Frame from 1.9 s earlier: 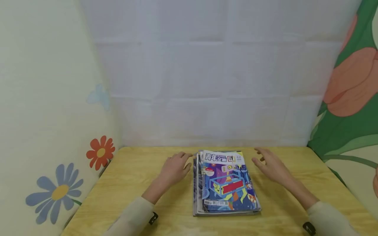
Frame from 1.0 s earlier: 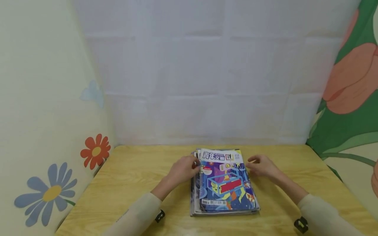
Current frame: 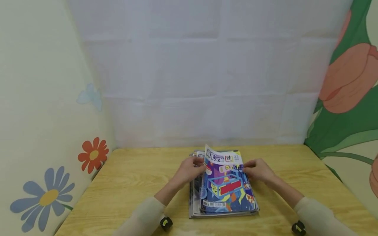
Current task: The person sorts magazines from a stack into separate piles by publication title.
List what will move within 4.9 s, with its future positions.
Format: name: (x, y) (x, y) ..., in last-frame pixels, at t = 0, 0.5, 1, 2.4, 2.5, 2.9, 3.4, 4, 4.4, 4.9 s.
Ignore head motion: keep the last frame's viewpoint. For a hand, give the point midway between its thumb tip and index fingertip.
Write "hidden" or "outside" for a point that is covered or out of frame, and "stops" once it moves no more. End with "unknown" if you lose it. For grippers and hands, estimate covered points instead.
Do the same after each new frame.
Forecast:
purple illustrated magazine: (227, 179) (227, 178) (228, 172) (251, 159) (251, 159) (261, 159) (267, 160) (274, 163) (276, 167) (277, 166)
left hand: (193, 164) (193, 164) (193, 159) (211, 151) (211, 151) (222, 152) (230, 153) (237, 156) (239, 157) (241, 156)
right hand: (230, 168) (231, 169) (235, 164) (260, 154) (260, 154) (267, 153) (270, 154) (275, 155) (276, 158) (278, 157)

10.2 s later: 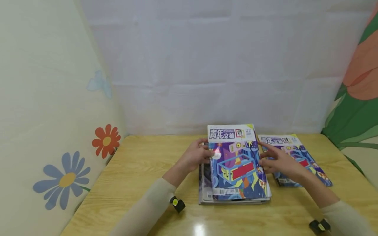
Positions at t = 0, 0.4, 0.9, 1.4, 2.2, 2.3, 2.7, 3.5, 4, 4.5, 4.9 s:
purple illustrated magazine: (236, 161) (242, 156) (252, 156) (266, 156) (287, 154) (288, 153) (292, 153) (294, 158) stops
left hand: (200, 145) (205, 143) (213, 144) (226, 142) (246, 140) (247, 138) (251, 138) (253, 145) (252, 147) (255, 148) (249, 144)
right hand: (245, 149) (249, 147) (259, 146) (271, 146) (291, 144) (292, 144) (296, 143) (294, 148) (296, 148) (293, 144) (281, 142)

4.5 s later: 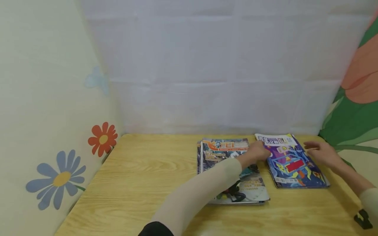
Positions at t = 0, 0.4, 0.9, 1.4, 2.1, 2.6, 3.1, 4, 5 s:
comic magazine with orange title: (233, 169) (233, 169) (233, 169) (233, 169) (233, 169) (233, 169) (233, 169) (240, 179) (245, 176)
left hand: (253, 149) (248, 145) (228, 144) (204, 146) (191, 148) (190, 153) (191, 156) (192, 154) (195, 155)
right hand: (291, 146) (280, 143) (263, 145) (251, 141) (246, 142) (243, 150) (243, 160) (243, 163) (243, 160)

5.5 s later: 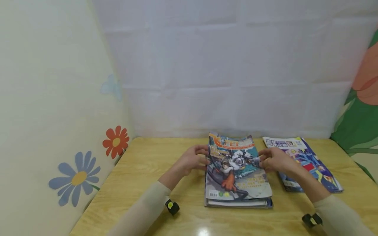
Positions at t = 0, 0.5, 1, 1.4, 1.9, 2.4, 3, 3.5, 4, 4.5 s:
comic magazine with orange title: (237, 167) (219, 165) (200, 163) (185, 163) (174, 164) (168, 161) (165, 162) stops
left hand: (196, 154) (182, 153) (165, 150) (152, 151) (143, 152) (136, 153) (133, 154) (132, 151) (148, 146) (166, 154)
right hand: (245, 159) (230, 158) (212, 156) (198, 156) (186, 155) (178, 154) (175, 157) (177, 157) (187, 154) (201, 154)

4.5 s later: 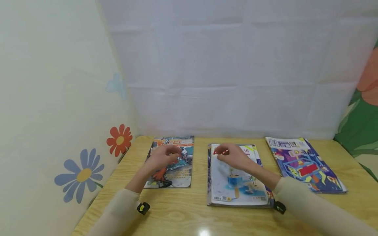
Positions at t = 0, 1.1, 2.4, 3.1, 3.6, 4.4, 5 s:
white magazine with red title: (237, 172) (237, 172) (238, 173) (237, 169) (236, 164) (252, 156) (278, 156)
left hand: (169, 152) (193, 165) (201, 164) (200, 164) (199, 160) (215, 154) (238, 152)
right hand: (204, 153) (241, 163) (245, 166) (244, 163) (242, 159) (261, 156) (287, 156)

